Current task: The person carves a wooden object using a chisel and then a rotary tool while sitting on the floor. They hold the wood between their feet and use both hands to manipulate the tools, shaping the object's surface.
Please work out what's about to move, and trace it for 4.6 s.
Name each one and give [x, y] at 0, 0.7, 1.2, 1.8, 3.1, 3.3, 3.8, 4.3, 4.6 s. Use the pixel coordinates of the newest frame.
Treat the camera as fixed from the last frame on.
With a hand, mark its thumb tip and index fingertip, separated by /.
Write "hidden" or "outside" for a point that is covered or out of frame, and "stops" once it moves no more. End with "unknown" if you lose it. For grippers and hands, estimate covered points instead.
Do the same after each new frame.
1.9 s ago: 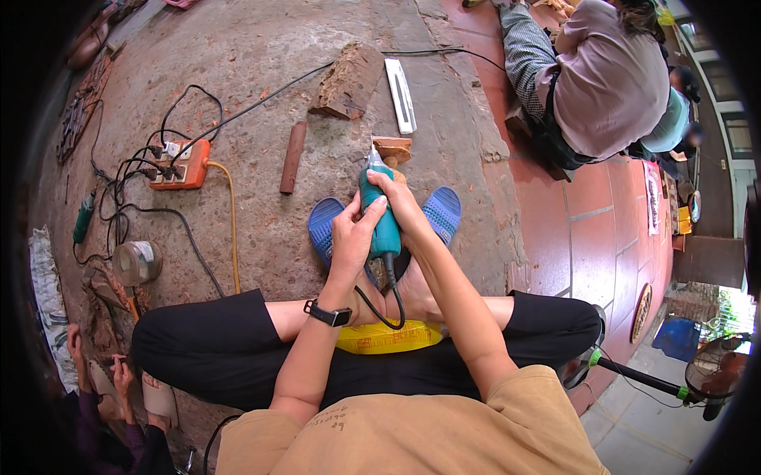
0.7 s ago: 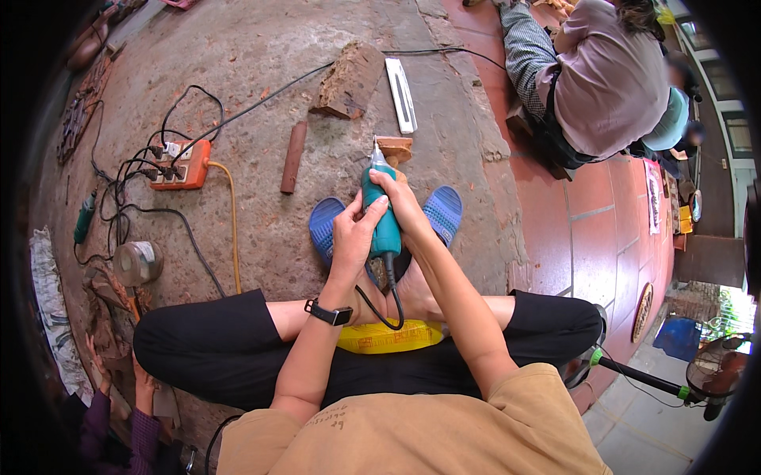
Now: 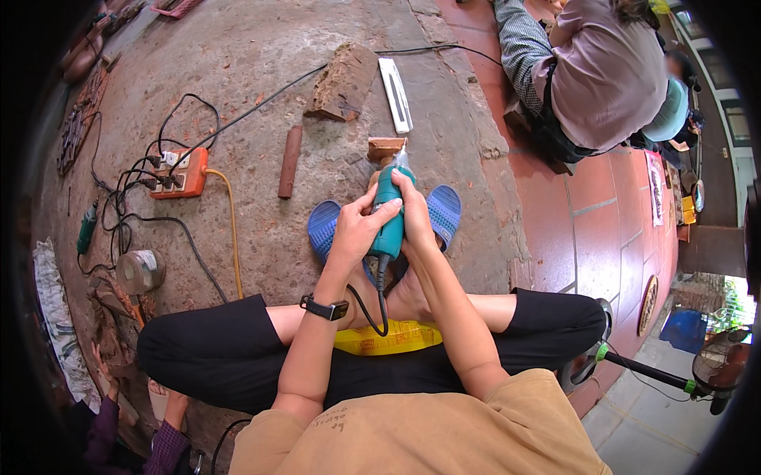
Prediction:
teal corded rotary tool: [389, 210] [383, 209] [385, 211] [399, 204] [401, 198] stops
right hand: [396, 174]/[381, 183] [386, 172]/[378, 187] [384, 176]/[376, 190] [400, 171]/[389, 180] [407, 161]/[392, 164] [407, 162]/[390, 163] [406, 161]/[393, 163] [406, 161]/[394, 162] [410, 160]/[398, 159]

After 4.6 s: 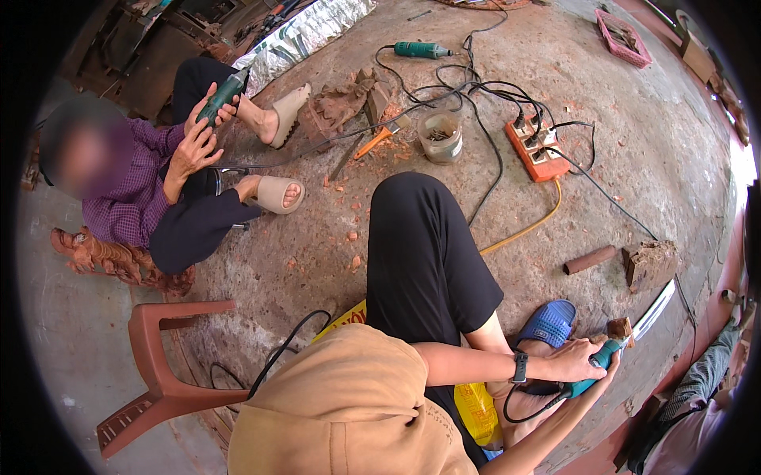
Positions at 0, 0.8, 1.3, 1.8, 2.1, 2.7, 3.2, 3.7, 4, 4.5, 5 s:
right hand: [619, 355]/[613, 343] [618, 349]/[609, 339] [611, 349]/[598, 349] [614, 346]/[599, 346] [614, 342]/[599, 341] [612, 342]/[600, 341] [614, 343]/[600, 342] [612, 342]/[598, 340] [613, 340]/[597, 339] [615, 348]/[599, 344] [619, 345]/[604, 339]

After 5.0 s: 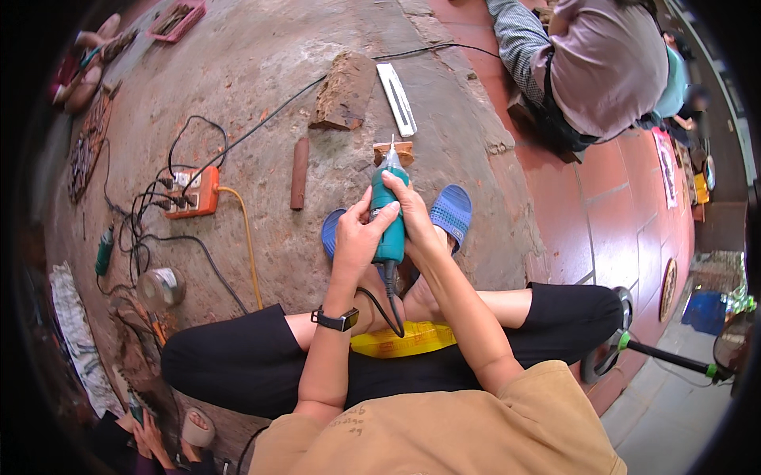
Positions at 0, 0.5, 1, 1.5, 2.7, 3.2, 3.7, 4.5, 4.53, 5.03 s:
left hand: [394, 205]/[374, 187] [405, 205]/[382, 184] [407, 205]/[385, 186] [398, 204]/[382, 187] [394, 205]/[386, 192] [395, 205]/[384, 191] [394, 203]/[387, 192] stops

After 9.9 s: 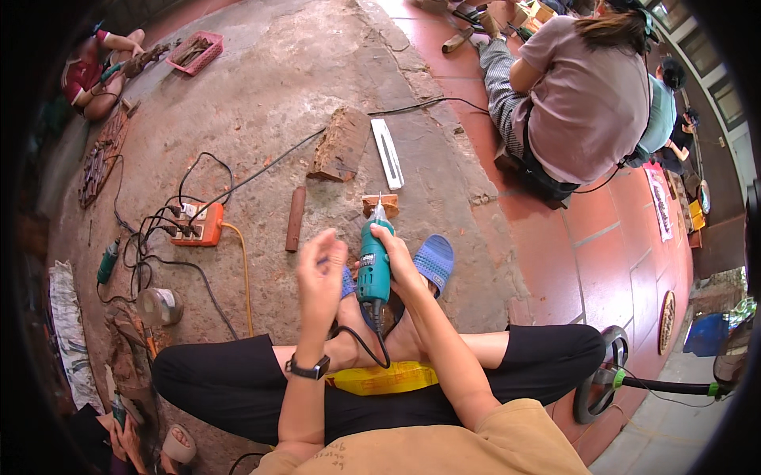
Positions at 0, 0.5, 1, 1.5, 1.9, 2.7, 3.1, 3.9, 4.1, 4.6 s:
left hand: [338, 243]/[336, 232] [372, 247]/[372, 243] stops

